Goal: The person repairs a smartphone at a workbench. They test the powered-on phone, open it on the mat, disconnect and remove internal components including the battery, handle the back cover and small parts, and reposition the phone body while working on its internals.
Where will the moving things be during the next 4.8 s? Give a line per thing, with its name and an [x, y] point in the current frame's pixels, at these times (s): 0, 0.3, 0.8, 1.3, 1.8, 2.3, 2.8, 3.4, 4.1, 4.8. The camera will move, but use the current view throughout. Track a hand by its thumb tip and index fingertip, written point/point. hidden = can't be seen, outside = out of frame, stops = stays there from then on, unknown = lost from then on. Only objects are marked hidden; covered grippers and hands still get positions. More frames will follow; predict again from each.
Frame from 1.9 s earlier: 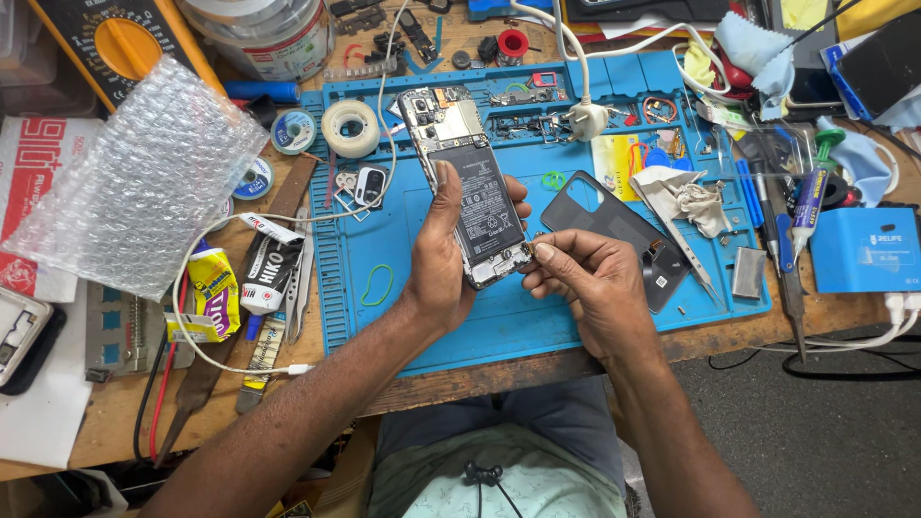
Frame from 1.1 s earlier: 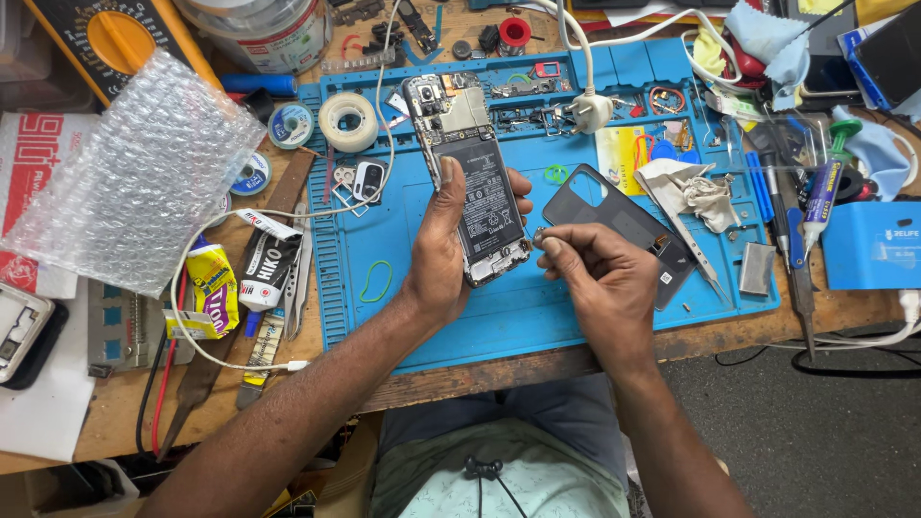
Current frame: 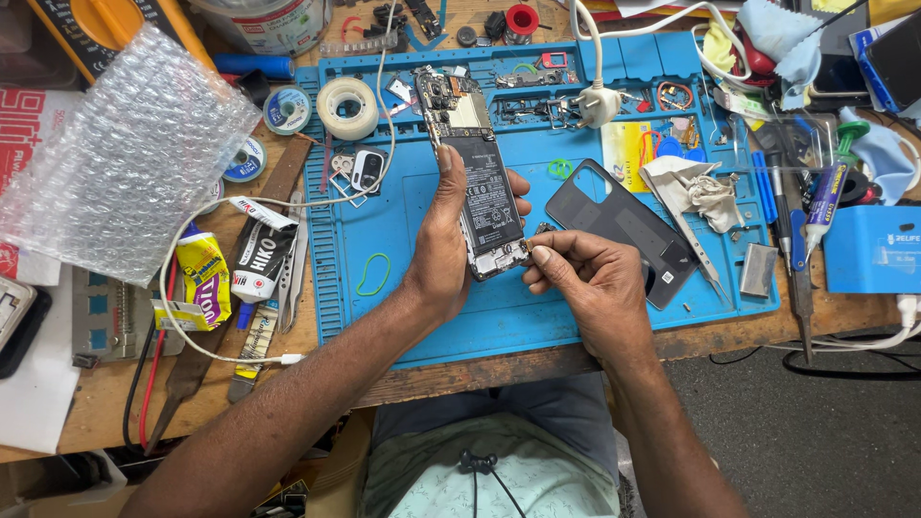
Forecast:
left hand: [438, 157]/[513, 181] [437, 156]/[515, 183] [430, 157]/[510, 187] [433, 157]/[513, 188] [435, 159]/[522, 188] [433, 161]/[515, 186] [425, 157]/[505, 184] [417, 156]/[504, 183] [422, 161]/[504, 173] [424, 154]/[507, 157]
right hand: [537, 252]/[526, 245] [536, 253]/[526, 244] [533, 255]/[525, 244] [533, 258]/[527, 238] [535, 260]/[529, 240] [528, 270]/[527, 241] [532, 264]/[525, 242] [529, 265]/[522, 243] [529, 267]/[523, 243] [546, 253]/[543, 230]

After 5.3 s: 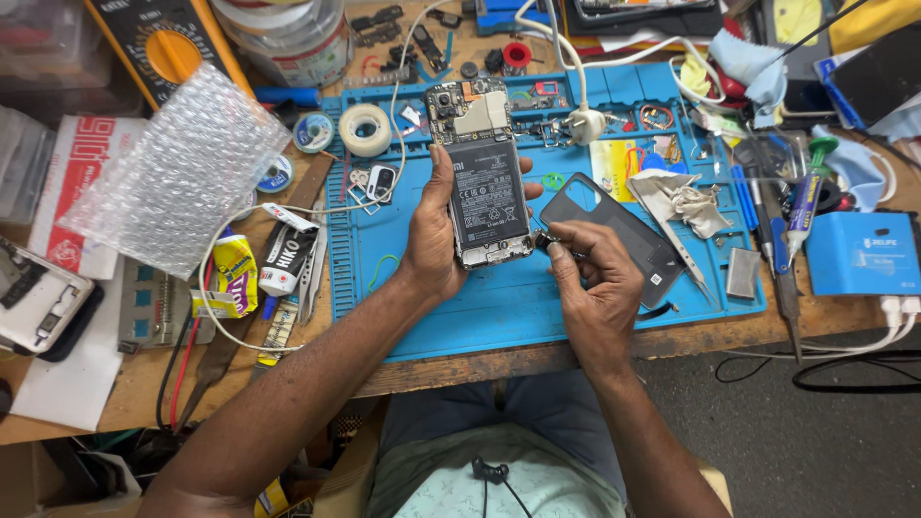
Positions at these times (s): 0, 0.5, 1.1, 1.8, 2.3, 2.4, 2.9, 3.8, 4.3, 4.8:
opened smartphone body: [479, 173] [492, 160] [511, 166] [515, 166] [510, 170] [500, 166] [496, 130] [475, 141] stops
black phone battery: [486, 191] [496, 181] [513, 188] [515, 186] [513, 190] [504, 185] [504, 205] [633, 147] stops
left hand: [431, 149]/[507, 149] [459, 139]/[491, 131] [514, 168]/[521, 132] [525, 168]/[527, 127] [478, 146]/[532, 134] [453, 135]/[525, 129] [512, 161]/[507, 89] [428, 116]/[460, 106] [432, 124]/[456, 107] [430, 121]/[448, 101]
right hand: [553, 247]/[552, 225] [540, 214]/[537, 185] [574, 168]/[584, 126] [547, 157]/[541, 101] [571, 156]/[579, 92] [536, 206]/[544, 157] [508, 208]/[490, 179] [554, 216]/[543, 195] [532, 210]/[529, 215] [532, 220]/[529, 212]

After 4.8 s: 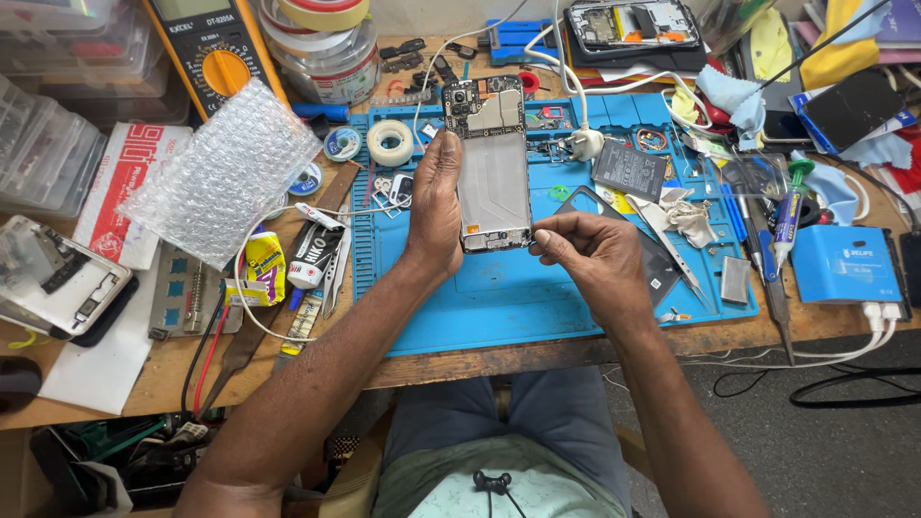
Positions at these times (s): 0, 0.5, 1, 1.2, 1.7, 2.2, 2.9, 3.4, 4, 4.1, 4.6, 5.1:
opened smartphone body: [488, 164] [489, 166] [491, 170] [491, 173] [491, 177] [489, 179] [509, 183] [516, 227] [512, 239] [511, 239] [516, 238] [534, 231]
left hand: [444, 143]/[459, 127] [445, 146]/[458, 131] [450, 144]/[480, 140] [451, 144]/[480, 134] [450, 148]/[478, 139] [450, 148]/[478, 142] [473, 152]/[501, 152] [517, 181]/[511, 160] [511, 174]/[511, 175] [511, 174]/[509, 175] [488, 158]/[511, 161] [497, 165]/[527, 140]
right hand: [537, 235]/[534, 228] [542, 235]/[535, 228] [535, 211]/[533, 207] [535, 217]/[533, 207] [532, 231]/[530, 207] [535, 254]/[525, 204] [539, 234]/[533, 211] [542, 268]/[536, 249] [539, 281]/[535, 258] [539, 281]/[535, 257] [544, 276]/[536, 252] [560, 272]/[550, 247]

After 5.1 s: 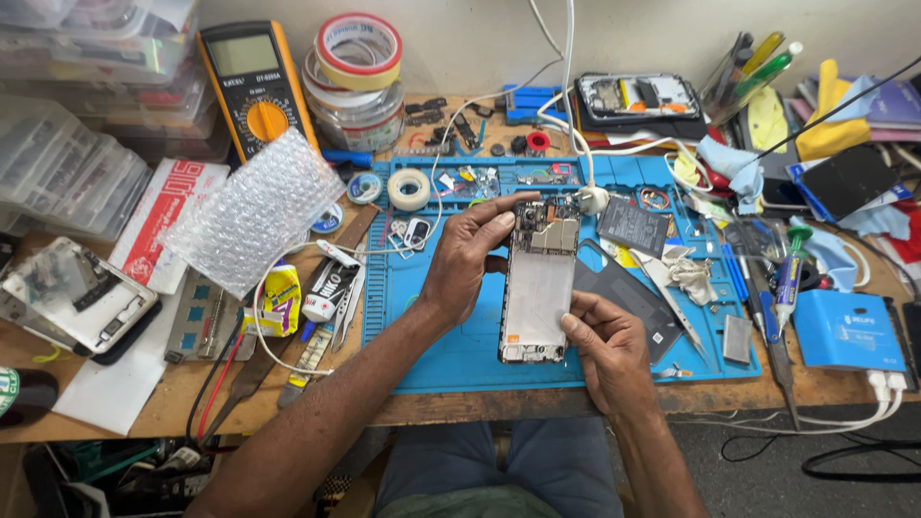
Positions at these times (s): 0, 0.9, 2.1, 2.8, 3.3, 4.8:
opened smartphone body: [541, 279] [535, 250] [485, 239] [436, 208] [417, 193] [401, 188]
black flex ribbon cable: [581, 313] [581, 313] [581, 313] [582, 308] [508, 301] [508, 301]
small metallic flex component: [673, 371] [673, 371] [673, 371] [588, 316] [558, 296] [500, 287]
left hand: [509, 216]/[537, 194] [524, 244]/[526, 220] [438, 192]/[516, 182] [382, 171]/[455, 147] [361, 158]/[432, 130] [340, 156]/[411, 146]
right hand: [566, 321]/[557, 295] [567, 333]/[562, 291] [478, 365]/[481, 327] [595, 327]/[586, 301] [562, 307]/[562, 291] [618, 301]/[613, 273]

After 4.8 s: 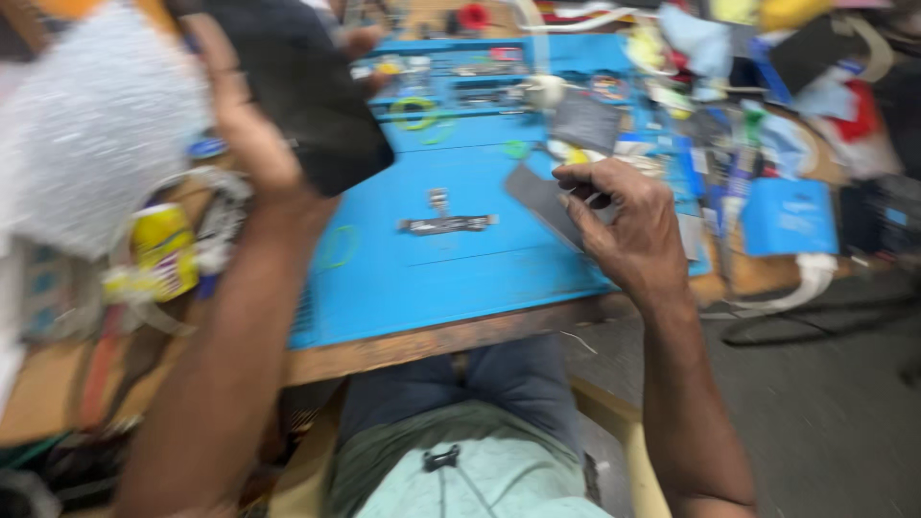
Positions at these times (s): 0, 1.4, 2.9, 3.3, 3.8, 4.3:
opened smartphone body: [295, 79] [334, 72] [377, 108] [399, 105] [426, 144] [458, 200]
left hand: [193, 33]/[297, 16] [243, 31]/outside [286, 46]/[403, 33] [350, 71]/[397, 43] [387, 71]/[399, 60] [410, 111]/[438, 125]
right hand: [567, 204]/[561, 173] [464, 196]/[462, 177] [427, 170]/[414, 141] [409, 199]/[430, 118] [460, 155]/[440, 130] [485, 138]/[475, 146]

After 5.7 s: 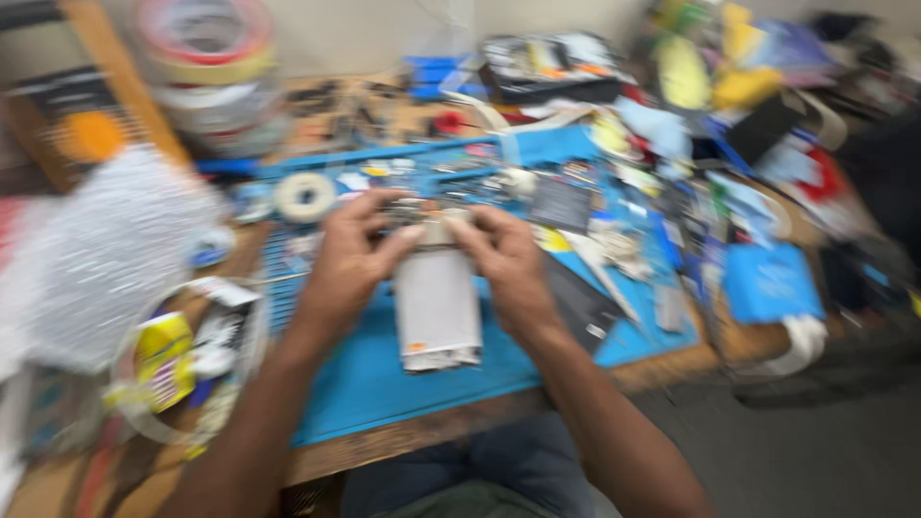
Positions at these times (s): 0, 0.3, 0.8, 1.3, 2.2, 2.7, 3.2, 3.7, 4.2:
opened smartphone body: [436, 288] [445, 301] [457, 296] [482, 305] [484, 300] [481, 314] [306, 165] [230, 158] [250, 160]
light blue cleaning cloth: [655, 132] [655, 132] [648, 114] [442, 250] [503, 202] [479, 228] [581, 201] [588, 186] [588, 186]
small black plastic part: hidden hidden hidden hidden hidden hidden hidden [381, 114] [420, 133]
left hand: [413, 231]/[413, 205] [430, 247]/[436, 211] [444, 245]/[447, 209] [474, 269]/[469, 232] [482, 269]/[481, 237] [481, 266]/[485, 227] [262, 144]/[200, 93] [169, 148]/[84, 103] [188, 141]/[110, 101]
right hand: [449, 224]/[448, 238] [654, 185]/[657, 170] [677, 121]/[685, 123] [483, 241]/[473, 225] [530, 217]/[521, 199] [502, 269]/[479, 254] [558, 188]/[549, 163] [370, 90]/[374, 90] [426, 144]/[417, 124]

